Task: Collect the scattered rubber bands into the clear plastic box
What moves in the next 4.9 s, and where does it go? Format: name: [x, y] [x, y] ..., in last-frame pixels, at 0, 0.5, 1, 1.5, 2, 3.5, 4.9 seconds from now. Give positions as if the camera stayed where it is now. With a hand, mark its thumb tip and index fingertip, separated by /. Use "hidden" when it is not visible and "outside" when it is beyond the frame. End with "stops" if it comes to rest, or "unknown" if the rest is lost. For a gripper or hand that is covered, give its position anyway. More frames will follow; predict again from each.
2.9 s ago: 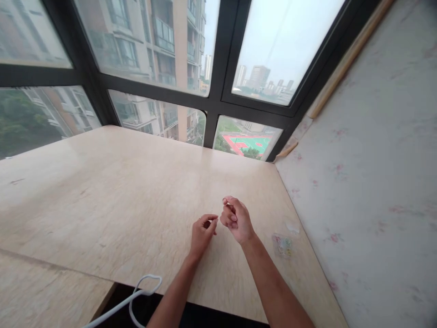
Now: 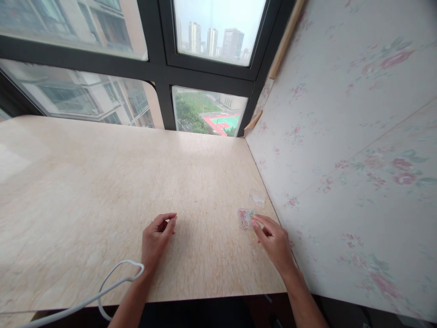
clear plastic box lid: [257, 197] [257, 197] [256, 196] [257, 195] [262, 196] [254, 217] [249, 218]
left hand: [175, 219]/[175, 216] [176, 218]/[175, 216] [176, 218]/[174, 216] [176, 218]/[175, 216] [176, 218]/[176, 216] [252, 234]/[246, 201] [247, 230]/[245, 208]
right hand: [255, 223]/[252, 218] [262, 205]/[261, 194] [252, 203]/[256, 185] [250, 197]/[257, 180] [273, 185]/[248, 188] [265, 233]/[268, 207] [257, 225]/[256, 207]

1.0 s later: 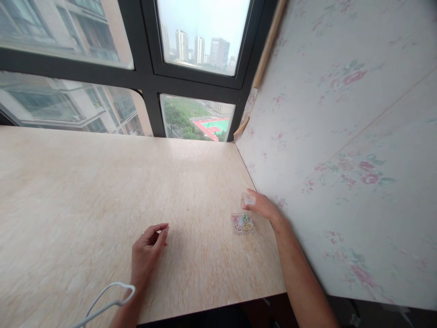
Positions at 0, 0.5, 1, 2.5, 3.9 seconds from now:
clear plastic box lid: [248, 200] [248, 199] [252, 201] [247, 222] [242, 222]
left hand: [168, 229]/[166, 227] [168, 230]/[167, 227] [168, 229]/[168, 227] [244, 240]/[238, 207] [241, 235]/[238, 213]
right hand: [244, 207]/[247, 189] [242, 201]/[248, 184] [262, 189]/[238, 194] [257, 237]/[259, 211] [250, 229]/[248, 212]

